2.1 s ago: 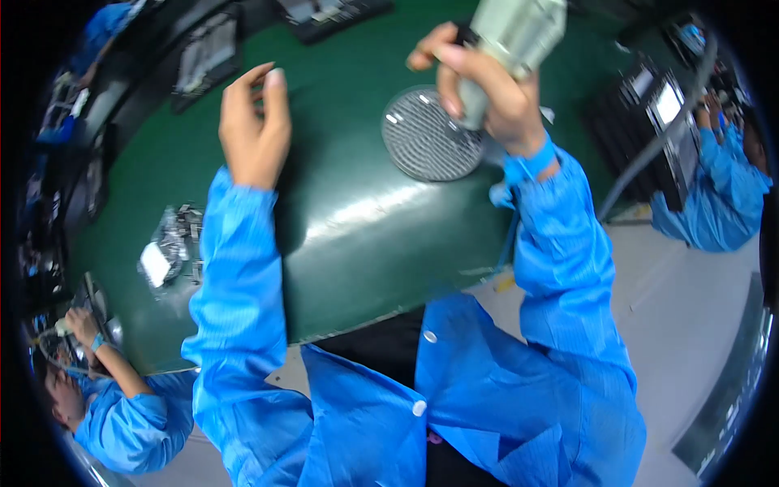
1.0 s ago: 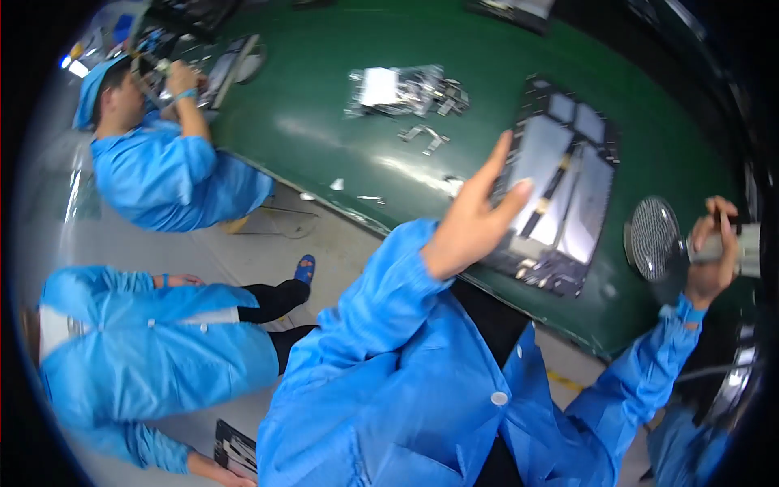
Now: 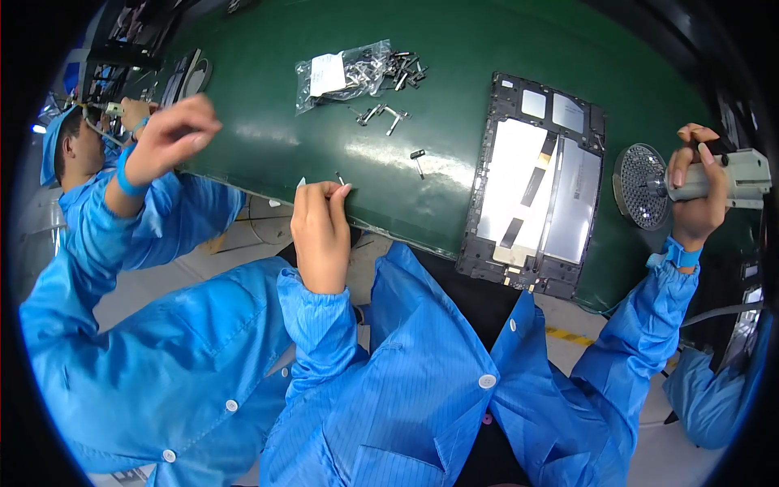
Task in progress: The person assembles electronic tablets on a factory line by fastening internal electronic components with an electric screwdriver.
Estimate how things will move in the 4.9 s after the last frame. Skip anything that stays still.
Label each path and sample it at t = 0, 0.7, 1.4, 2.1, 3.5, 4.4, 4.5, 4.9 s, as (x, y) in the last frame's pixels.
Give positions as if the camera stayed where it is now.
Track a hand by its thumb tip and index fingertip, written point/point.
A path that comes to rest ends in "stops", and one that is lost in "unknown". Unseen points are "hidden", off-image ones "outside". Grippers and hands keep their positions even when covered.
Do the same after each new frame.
pale green electric screwdriver: (723, 180) (717, 156) (704, 151) (584, 56) (511, 83) stops
small black and silver component: (342, 181) (497, 68) (498, 83) (499, 97) hidden hidden hidden hidden
left hand: (340, 189)/(334, 189) (491, 66)/(487, 63) (482, 68)/(480, 63) (485, 97)/(489, 94) (489, 91)/(495, 88) (496, 93)/(501, 92) stops
right hand: (707, 152)/(683, 122) (683, 126)/(665, 112) (664, 130)/(643, 115) (531, 19)/(525, 34) (507, 6)/(492, 17) (496, 8)/(486, 18) (496, 9)/(487, 19) (492, 3)/(484, 14)

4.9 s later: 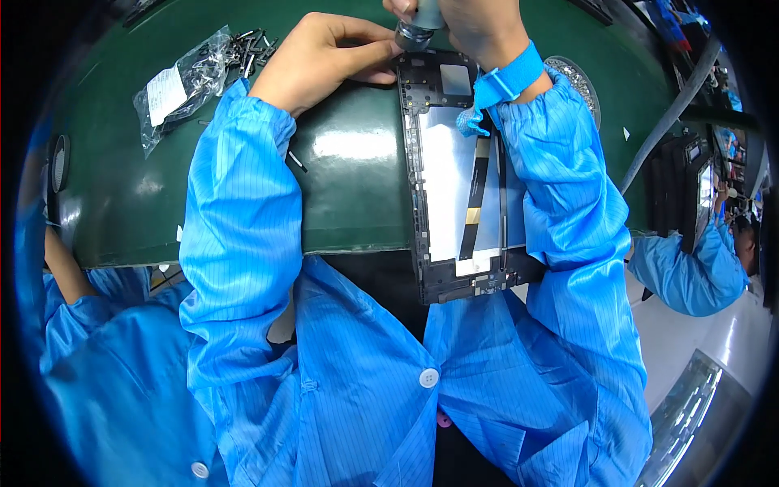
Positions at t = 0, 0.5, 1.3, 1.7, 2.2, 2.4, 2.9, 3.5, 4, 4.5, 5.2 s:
pale green electric screwdriver: (420, 19) (420, 19) (658, 38) (670, 85) (655, 74) (643, 80) (635, 90) (657, 89) (672, 78) (667, 104) (656, 114)
open black tablet with silver interior: (465, 179) (465, 179) (464, 86) outside outside stops
open black tablet with silver interior: hidden hidden outside outside outside outside outside (450, 117) (436, 133) stops
left hand: (392, 47)/(396, 46) (391, 49)/(395, 48) (458, 217)/(432, 151) outside outside outside outside (401, 188)/(362, 144) (286, 160)/(277, 159) outside outside
right hand: outside outside outside (648, 61)/(643, 47) (627, 62)/(619, 45) (616, 59)/(605, 40) (626, 85)/(619, 64) (642, 63)/(630, 40) (644, 60)/(622, 39) (643, 80)/(632, 65) (645, 81)/(629, 71)

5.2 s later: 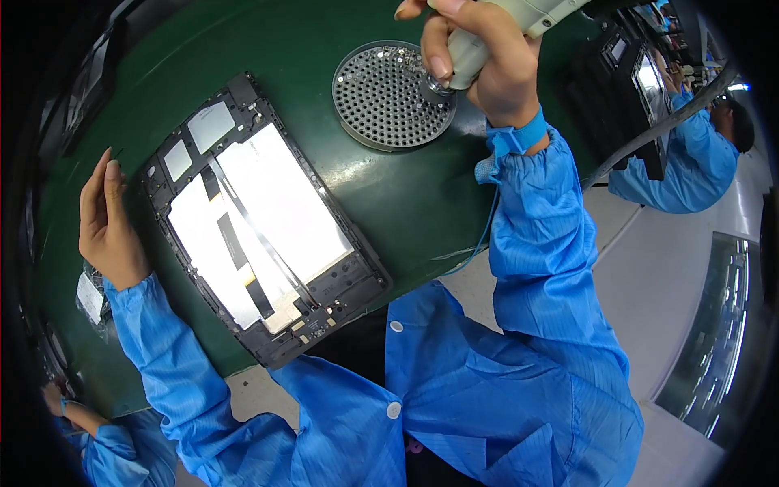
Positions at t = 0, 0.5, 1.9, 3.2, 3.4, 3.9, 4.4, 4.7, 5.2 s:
pale green electric screwdriver: (497, 30) (471, 44) outside (143, 199) (142, 201) (136, 193) (132, 187) (92, 121) (104, 136)
small black and silver component: hidden (111, 164) (165, 147) hidden hidden hidden hidden hidden hidden
left hand: (112, 171)/(108, 156) (106, 173)/(100, 158) (150, 165)/(153, 151) (180, 172)/(186, 153) (180, 169)/(188, 153) (178, 167)/(187, 152) (178, 173)/(184, 155) (181, 188)/(185, 184) (184, 179)/(189, 171)
right hand: outside outside/(412, 7) outside/(164, 24) (55, 147)/(77, 152) (54, 152)/(74, 155) (56, 165)/(71, 173) (52, 163)/(73, 175) unknown

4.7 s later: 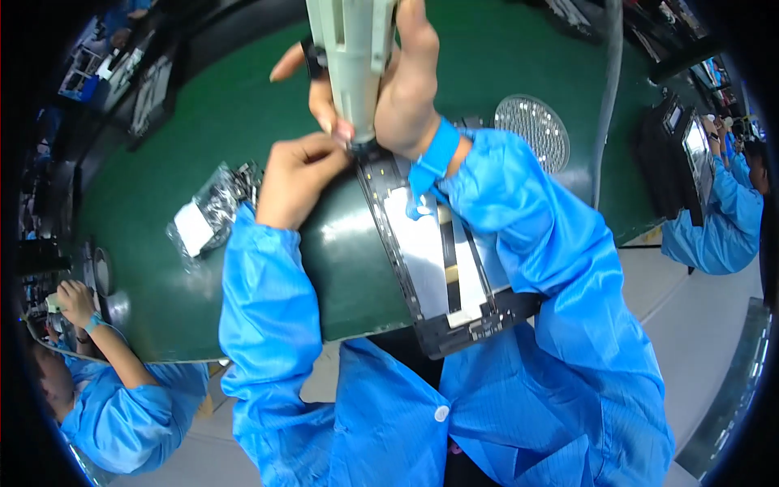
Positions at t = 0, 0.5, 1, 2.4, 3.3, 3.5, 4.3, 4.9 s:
pale green electric screwdriver: (353, 55) (350, 74) (337, 82) (348, 134) (600, 31) (630, 62) (604, 96) (596, 98)
open black tablet with silver interior: (444, 241) (444, 241) (444, 241) (444, 241) (395, 129) (338, 39) (275, 25) (275, 25)
left hand: (337, 161)/(337, 160) (340, 155)/(342, 151) (340, 154)/(342, 152) (342, 146)/(342, 141) (379, 222)/(362, 174) (310, 99)/(292, 66) (375, 127)/(371, 122) (374, 130)/(367, 127)
right hand: (389, 1)/(273, 68) outside/(286, 75) outside/(275, 80) (268, 70)/(299, 102) (571, 24)/(549, 8) (599, 49)/(585, 39) (572, 91)/(549, 89) (564, 91)/(542, 89)

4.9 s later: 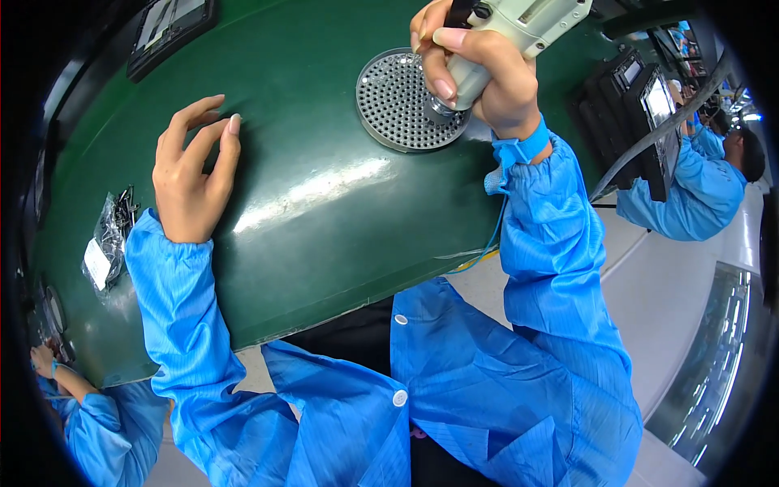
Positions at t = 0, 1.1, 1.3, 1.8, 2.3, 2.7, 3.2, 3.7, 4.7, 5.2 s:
pale green electric screwdriver: (505, 39) (525, 21) (497, 25) (548, 22) (512, 27) (503, 12) outside outside (151, 111) (166, 141)
open black tablet with silver interior: hidden outside outside (244, 43) (311, 235) stops
small black and silver component: hidden hidden hidden hidden (169, 281) (161, 258) (208, 121) hidden hidden hidden
left hand: (232, 125)/(226, 123) outside outside (206, 77)/(176, 59) (225, 276)/(200, 265) (160, 263)/(155, 257) (197, 124)/(204, 116) (199, 146)/(201, 137) (202, 150)/(212, 139) (204, 149)/(212, 136)
right hand: (453, 34)/(421, 36) (445, 32)/(428, 16) (419, 40)/(404, 23) (485, 31)/(448, 13) (459, 37)/(390, 25) (432, 34)/(371, 22) (196, 40)/(187, 50) (131, 107)/(134, 108) (105, 97)/(114, 115) (107, 86)/(119, 106)

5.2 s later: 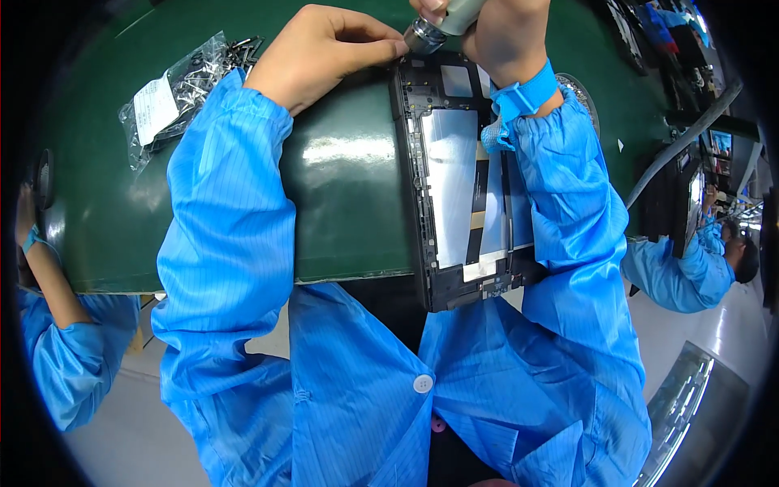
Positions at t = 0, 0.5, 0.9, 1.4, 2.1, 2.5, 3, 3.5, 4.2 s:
pale green electric screwdriver: (450, 18) (438, 23) (436, 19) (431, 10) outside (676, 87) (680, 107) (670, 99) (670, 108)
open black tablet with silver interior: (469, 185) (469, 185) (469, 185) (469, 185) (469, 185) (465, 62) outside outside outside
round perforated screw tray: (578, 100) (578, 100) (578, 100) (578, 100) (578, 100) (578, 100) (578, 100) (558, 109) (567, 130)
left hand: (390, 51)/(389, 45) (383, 49)/(385, 42) (380, 48)/(385, 43) (388, 50)/(390, 44) (424, 211)/(393, 133) (409, 154)/(388, 78) outside (541, 154)/(586, 66) (547, 173)/(588, 72)
right hand: outside outside outside outside outside (694, 58)/(675, 35) (670, 79)/(659, 81) (662, 74)/(649, 79) (664, 83)/(652, 93)

